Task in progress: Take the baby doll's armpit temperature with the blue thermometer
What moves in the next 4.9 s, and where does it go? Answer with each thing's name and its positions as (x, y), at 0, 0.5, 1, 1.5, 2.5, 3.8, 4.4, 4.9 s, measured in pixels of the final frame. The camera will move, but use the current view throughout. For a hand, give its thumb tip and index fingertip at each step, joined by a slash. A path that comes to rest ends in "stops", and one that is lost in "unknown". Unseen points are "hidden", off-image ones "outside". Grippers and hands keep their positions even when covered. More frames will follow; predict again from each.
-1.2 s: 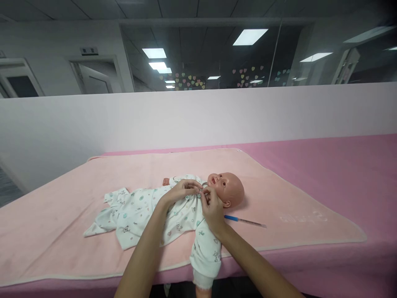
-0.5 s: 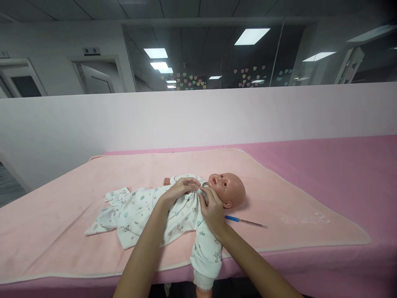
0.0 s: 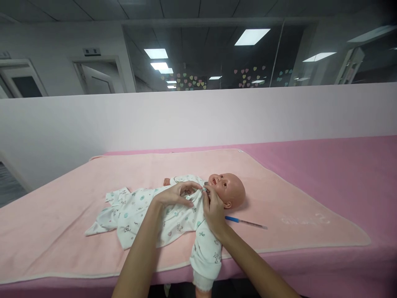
white patterned baby onesie: (176, 214) (167, 218) (169, 217) (169, 217) (169, 219) (168, 218) (168, 218) (161, 221)
left hand: (195, 207)/(202, 190) (185, 193)/(184, 189) (186, 194)/(186, 193) (188, 199)/(188, 191) (186, 202)/(185, 181) (185, 198)/(188, 183) (185, 202)/(186, 197) (163, 210)/(167, 205)
right hand: (205, 193)/(203, 187) (187, 199)/(184, 197) (189, 194)/(185, 195) (189, 193)/(187, 195) (188, 195)/(185, 197) (189, 196)/(186, 198) (193, 194)/(187, 196) (171, 207)/(169, 210)

